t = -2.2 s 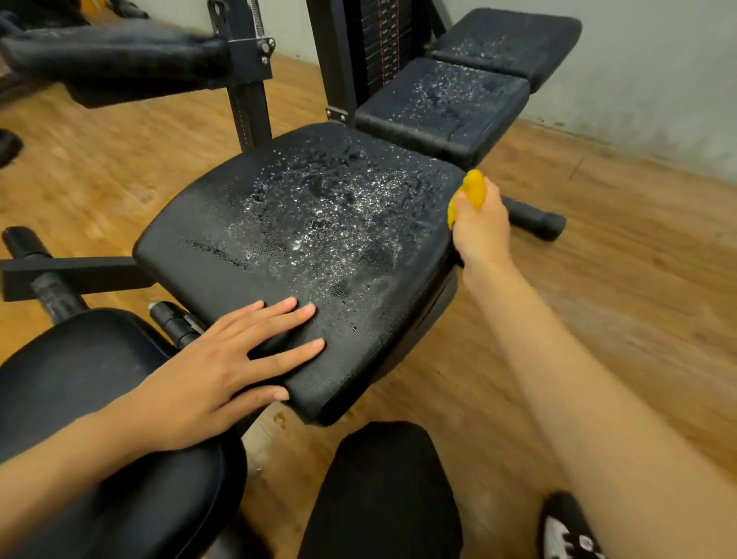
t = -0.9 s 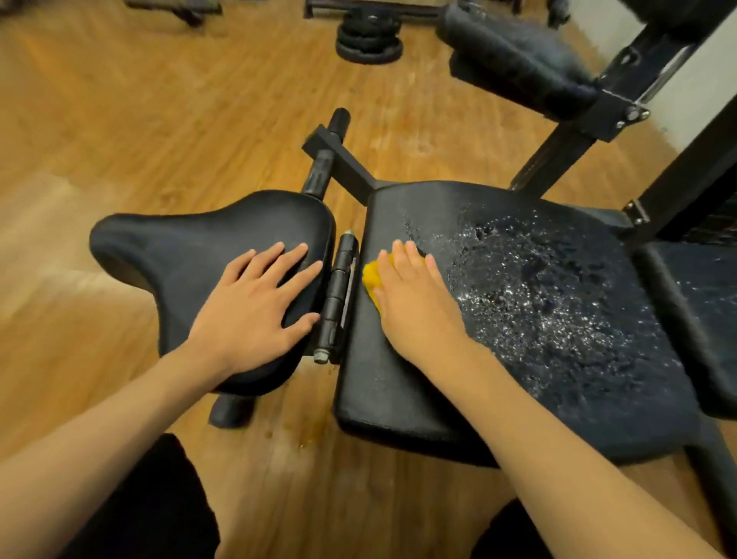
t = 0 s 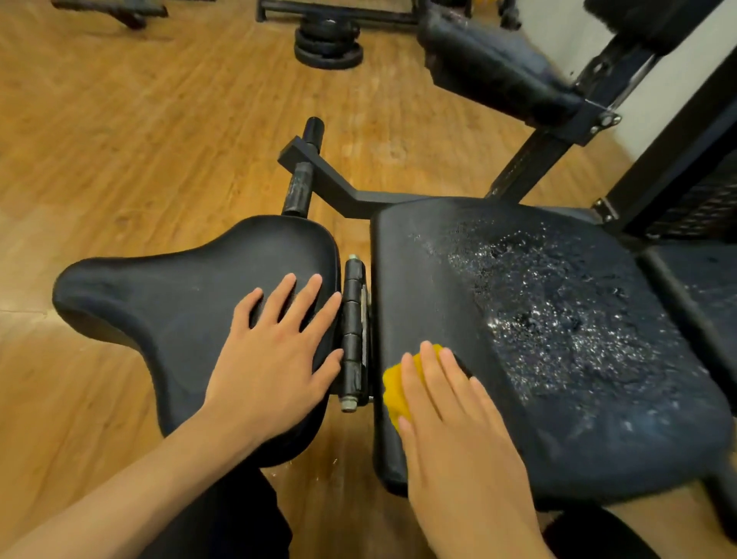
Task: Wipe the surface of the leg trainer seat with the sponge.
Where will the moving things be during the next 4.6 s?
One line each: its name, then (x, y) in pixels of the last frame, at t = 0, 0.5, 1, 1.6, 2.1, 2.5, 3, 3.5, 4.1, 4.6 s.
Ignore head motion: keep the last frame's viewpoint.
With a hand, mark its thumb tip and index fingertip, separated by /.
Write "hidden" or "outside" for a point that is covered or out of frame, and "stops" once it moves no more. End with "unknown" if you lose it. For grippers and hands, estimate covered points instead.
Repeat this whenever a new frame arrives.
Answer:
yellow sponge: (405, 387) (390, 236) (381, 202) (394, 392) (532, 444) (412, 444) (488, 427) (704, 409) (700, 384) (640, 318)
left hand: (338, 348)/(328, 300) (338, 346)/(331, 297) (340, 346)/(331, 296) (343, 346)/(332, 296) (350, 351)/(334, 310) (361, 360)/(344, 319) (409, 403)/(431, 341) stops
right hand: (409, 401)/(410, 370) (388, 253)/(397, 218) (384, 209)/(391, 183) (402, 425)/(393, 370) (536, 467)/(534, 411) (397, 469)/(412, 418) (485, 453)/(487, 409) (705, 417)/(675, 390) (707, 387)/(696, 357) (647, 321)/(650, 289)

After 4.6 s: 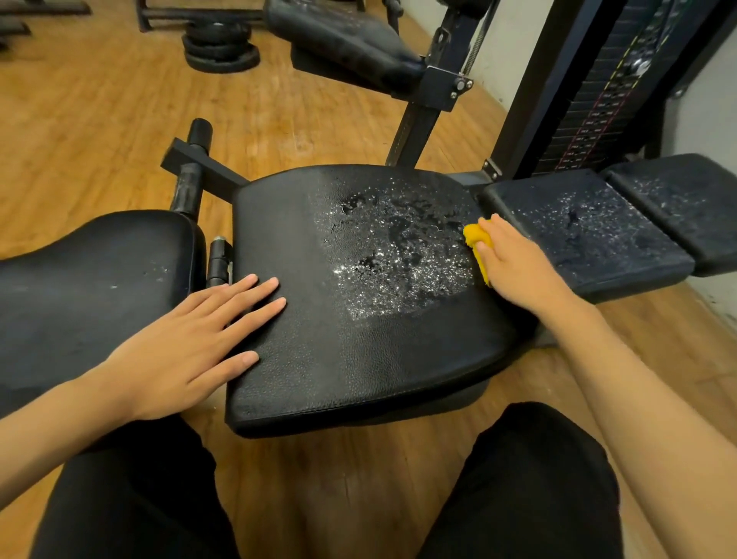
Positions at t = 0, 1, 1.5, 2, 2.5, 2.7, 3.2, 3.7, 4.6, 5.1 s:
yellow sponge: (478, 244) (522, 305) (495, 264) (455, 198) (474, 231) (502, 275) (459, 219) (472, 229) (438, 172) (288, 165)
left hand: (256, 350)/(280, 295) (300, 322)/(296, 294) (329, 330)/(325, 272) (329, 326)/(325, 271) (328, 325)/(324, 272) (330, 324)/(325, 272) (328, 323)/(326, 271) (326, 321)/(324, 271) (325, 315)/(325, 267) (325, 318)/(325, 264)
right hand: (480, 244)/(484, 218) (526, 302)/(532, 275) (497, 272)/(504, 245) (456, 203)/(468, 182) (473, 240)/(493, 215) (502, 285)/(518, 256) (460, 226)/(472, 199) (475, 239)/(487, 213) (427, 172)/(443, 183) (279, 163)/(299, 175)

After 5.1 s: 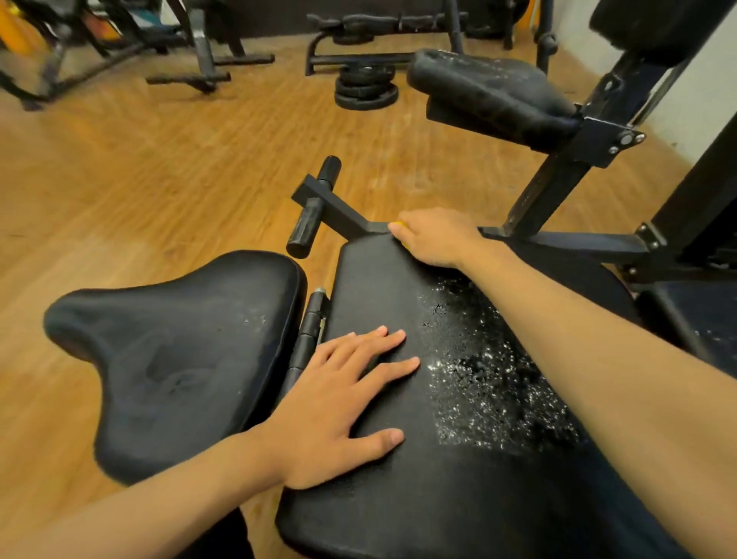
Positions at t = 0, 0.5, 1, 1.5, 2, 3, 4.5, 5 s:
yellow sponge: (401, 226) (504, 238) (372, 224) (445, 231) (470, 227) (564, 265) (637, 439) (567, 267)
right hand: (392, 224)/(409, 237) (495, 228)/(510, 250) (367, 222)/(374, 237) (442, 221)/(443, 232) (469, 219)/(468, 233) (564, 265)/(560, 240) (637, 447)/(640, 392) (569, 275)/(576, 247)

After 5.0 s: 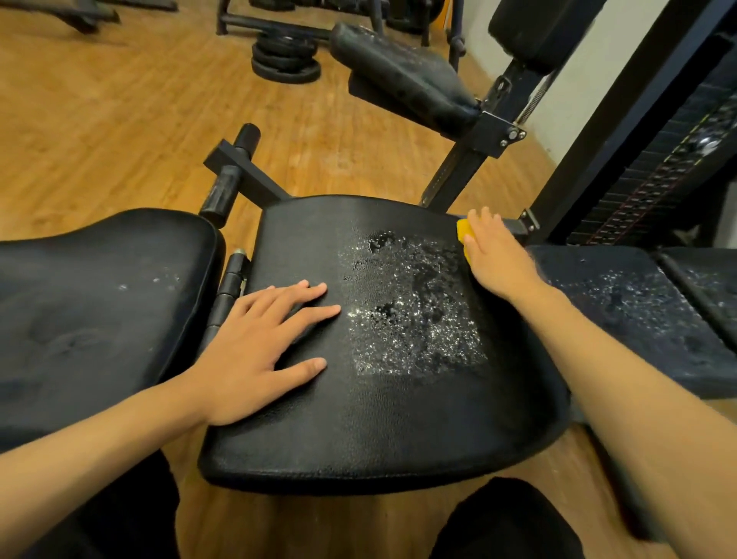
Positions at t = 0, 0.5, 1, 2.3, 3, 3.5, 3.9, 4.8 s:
yellow sponge: (465, 233) (464, 326) (438, 247) (472, 310) (472, 231) (426, 375) (422, 221) (413, 332)
right hand: (467, 239)/(473, 217) (467, 331)/(462, 290) (440, 255)/(444, 226) (475, 318)/(474, 283) (469, 233)/(478, 214) (425, 395)/(420, 344) (423, 222)/(429, 201) (409, 336)/(420, 298)

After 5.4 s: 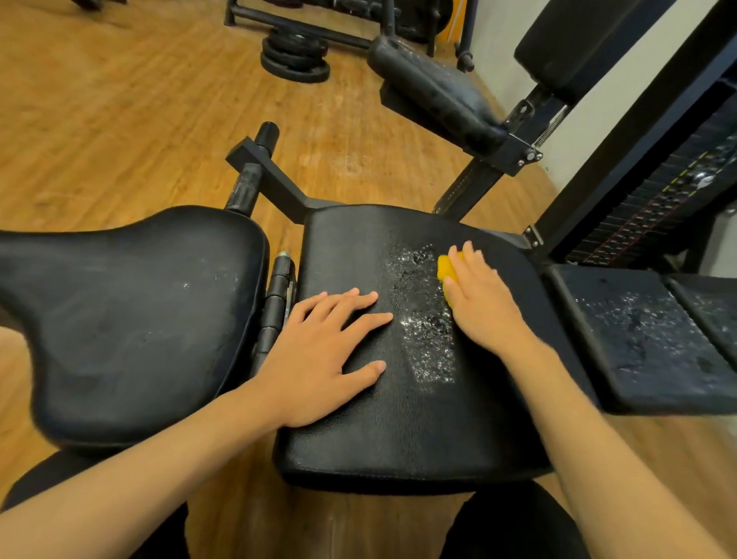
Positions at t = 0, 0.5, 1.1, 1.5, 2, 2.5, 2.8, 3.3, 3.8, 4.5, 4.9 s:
yellow sponge: (448, 273) (441, 307) (425, 271) (423, 363) (394, 204) (452, 259) (459, 257) (421, 256) (339, 299) (407, 321) (469, 399)
left hand: (382, 360)/(389, 313) (382, 359)/(388, 315) (382, 357)/(388, 314) (381, 357)/(381, 310) (378, 357)/(378, 311) (373, 360)/(377, 320) (374, 362)/(375, 321) (308, 330)/(312, 298) (260, 325)/(260, 294) (259, 326)/(254, 295) (267, 333)/(255, 292)
right hand: (449, 279)/(455, 251) (441, 312)/(445, 281) (427, 282)/(432, 250) (424, 375)/(420, 328) (393, 210)/(395, 186) (453, 262)/(444, 235) (461, 257)/(463, 233) (424, 255)/(414, 228) (346, 307)/(341, 276) (413, 335)/(407, 306) (478, 417)/(457, 369)

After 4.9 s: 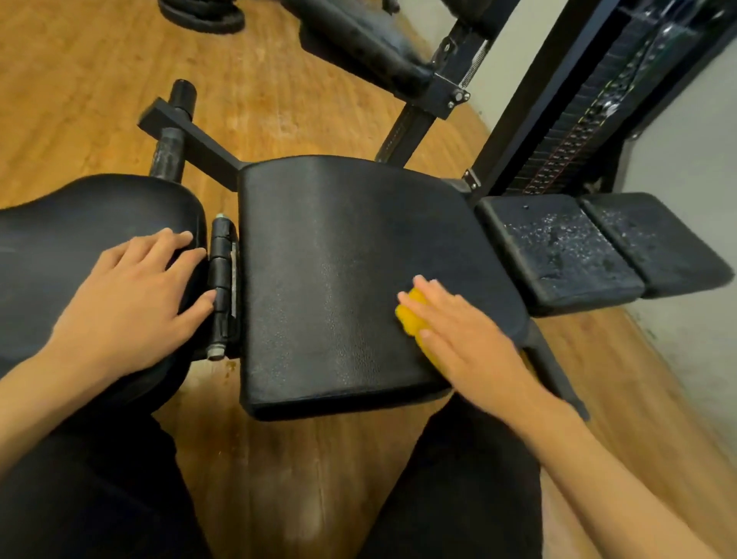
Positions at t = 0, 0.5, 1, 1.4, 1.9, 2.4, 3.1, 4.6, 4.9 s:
yellow sponge: (415, 320) (253, 366) (412, 209) (232, 179) (379, 191) (369, 299) (519, 238) (517, 284) (490, 231)
left hand: (215, 291)/(196, 256) (218, 293)/(197, 257) (218, 292)/(198, 259) (214, 291)/(200, 259) (215, 295)/(197, 264) (217, 295)/(196, 269) (473, 274)/(446, 254) (491, 254)/(467, 227) (493, 251)/(468, 225)
right hand: (423, 333)/(402, 297) (251, 402)/(237, 340) (410, 213)/(419, 189) (230, 180)/(227, 170) (378, 201)/(386, 177) (369, 304)/(368, 273) (529, 241)/(525, 224) (546, 290)/(510, 270) (508, 229)/(491, 205)

